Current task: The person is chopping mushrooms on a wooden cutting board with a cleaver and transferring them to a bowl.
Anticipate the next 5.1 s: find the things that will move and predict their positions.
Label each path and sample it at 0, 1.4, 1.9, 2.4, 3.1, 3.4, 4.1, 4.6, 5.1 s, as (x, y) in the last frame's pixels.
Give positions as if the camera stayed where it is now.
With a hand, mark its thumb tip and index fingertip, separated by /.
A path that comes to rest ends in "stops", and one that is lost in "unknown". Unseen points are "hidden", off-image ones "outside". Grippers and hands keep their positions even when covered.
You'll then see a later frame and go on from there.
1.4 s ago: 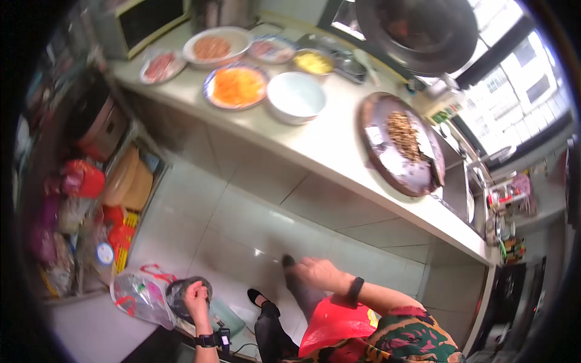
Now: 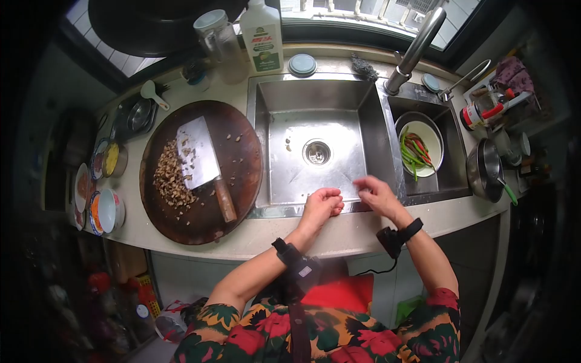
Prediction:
metal faucet handle: (399, 60) (399, 60) (400, 85) (408, 77) (406, 77) (406, 77) (406, 77) (406, 77) (403, 57)
left hand: (339, 196)/(339, 189) (354, 116)/(354, 114) (329, 177)/(316, 162) (303, 203)/(288, 185) (294, 194)/(293, 175) (289, 196)/(291, 177) (295, 184)/(293, 166) (256, 168)/(250, 151) (238, 210)/(228, 199)
right hand: (362, 195)/(356, 185) (368, 114)/(359, 112) (408, 77)/(406, 72) (415, 80)/(414, 73) (535, 209)/(537, 193) (452, 226)/(455, 220) (464, 250)/(468, 245) (524, 133)/(521, 120) (407, 50)/(400, 51)

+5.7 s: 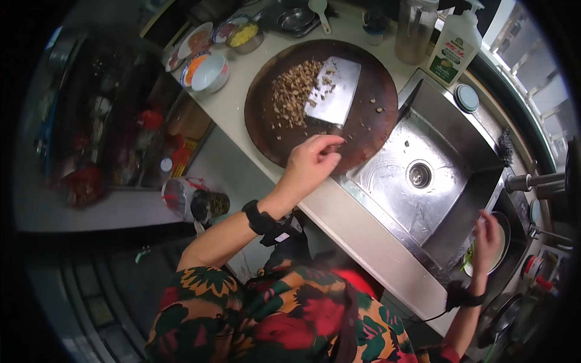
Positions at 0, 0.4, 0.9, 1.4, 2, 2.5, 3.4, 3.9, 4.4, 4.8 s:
steel cleaver with wooden handle: (333, 92) (334, 91) (320, 65) (309, 69) (318, 81) (363, 117) (292, 75) (289, 98) (309, 91) (298, 94)
pile of chopped mushrooms: (294, 91) (294, 91) (281, 84) (276, 81) (268, 76) (285, 79) (289, 86) (301, 86) stops
left hand: (337, 157)/(341, 141) (259, 108)/(261, 95) (276, 113)/(275, 90) (271, 105)/(272, 93) (265, 138)/(294, 104) (304, 107)/(316, 75) (276, 76)/(283, 62) (288, 46)/(291, 48) (307, 43)/(307, 45) (295, 45)/(296, 48)
right hand: (481, 219)/(483, 209) (320, 143)/(339, 129) (296, 120)/(311, 89) (292, 116)/(299, 79) (288, 129)/(329, 100) (334, 183)/(378, 151) (272, 129)/(287, 93) (297, 138)/(308, 113) (328, 130)/(340, 125) (319, 138)/(331, 130)

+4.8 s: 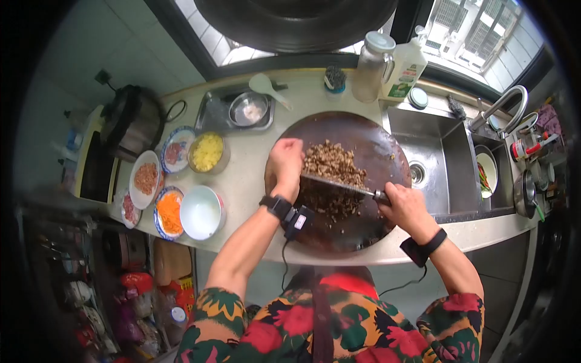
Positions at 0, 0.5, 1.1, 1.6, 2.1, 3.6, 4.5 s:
steel cleaver with wooden handle: (330, 185) (325, 195) (320, 191) (325, 192) (329, 183) stops
left hand: (298, 141)/(298, 143) (291, 152)/(290, 152) (284, 152)/(283, 155) (288, 150)/(288, 152) (295, 140)/(293, 142) (303, 141)/(301, 143) (296, 140)/(295, 141)

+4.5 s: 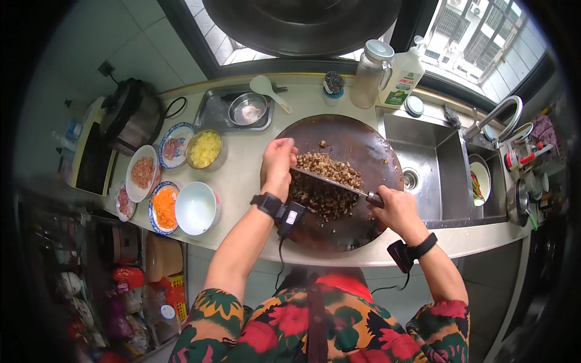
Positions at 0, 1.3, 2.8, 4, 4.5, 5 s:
steel cleaver with wooden handle: (323, 182) (315, 173) (350, 188) (371, 151) (332, 151) (321, 158)
left hand: (293, 141)/(292, 142) (296, 197)/(298, 187) (357, 241)/(359, 194) (308, 170)/(306, 167) (303, 155)/(304, 146) (310, 187)/(312, 179)
right hand: (376, 208)/(385, 199) (351, 216)/(347, 190) (387, 227)/(384, 208) (386, 197)/(388, 173) (366, 190)/(364, 167) (354, 220)/(352, 192)

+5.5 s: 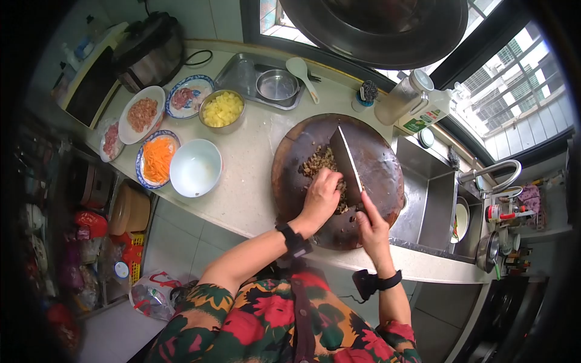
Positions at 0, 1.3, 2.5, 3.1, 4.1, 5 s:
steel cleaver with wooden handle: (346, 164) (369, 214) (359, 162) (350, 163) (317, 185) (313, 188)
left hand: (336, 189)/(339, 176) (329, 217)/(337, 201) (337, 177)/(341, 162) (336, 225)/(336, 220) (298, 192)/(297, 192) (295, 192)/(294, 193)
right hand: (360, 216)/(366, 195) (358, 252)/(369, 242) (369, 217)/(376, 195) (359, 216)/(366, 192) (335, 242)/(338, 219) (337, 244)/(339, 221)

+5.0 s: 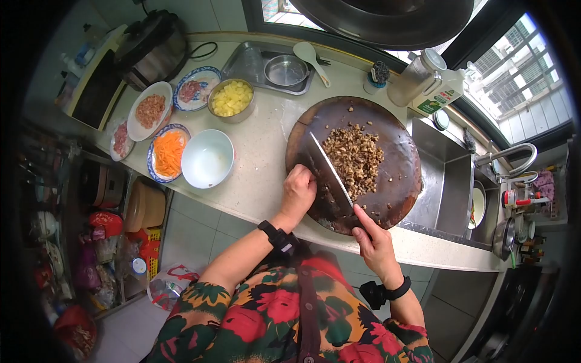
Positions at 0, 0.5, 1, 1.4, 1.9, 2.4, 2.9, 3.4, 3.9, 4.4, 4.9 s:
steel cleaver with wooden handle: (329, 173) (365, 149) (373, 152) (373, 154) (403, 153) (369, 146) (370, 140) (381, 135) (371, 148) (370, 147) (380, 145)
left hand: (310, 178)/(310, 179) (319, 172)/(320, 170) (347, 157)/(354, 148) (326, 126)/(333, 121) (358, 115)/(359, 113) (350, 152)/(350, 144) (327, 167)/(331, 154) (350, 163)/(354, 147) (336, 182)/(337, 160) (324, 143)/(328, 130) (330, 150)/(338, 139)
right hand: (355, 230)/(356, 207) (376, 208)/(383, 184) (385, 203)/(389, 182) (390, 204)/(393, 182) (416, 189)/(414, 180) (387, 207)/(395, 180) (384, 196)/(392, 168) (388, 201)/(399, 173) (378, 198)/(388, 172) (376, 199)/(385, 174) (382, 202)/(394, 177)

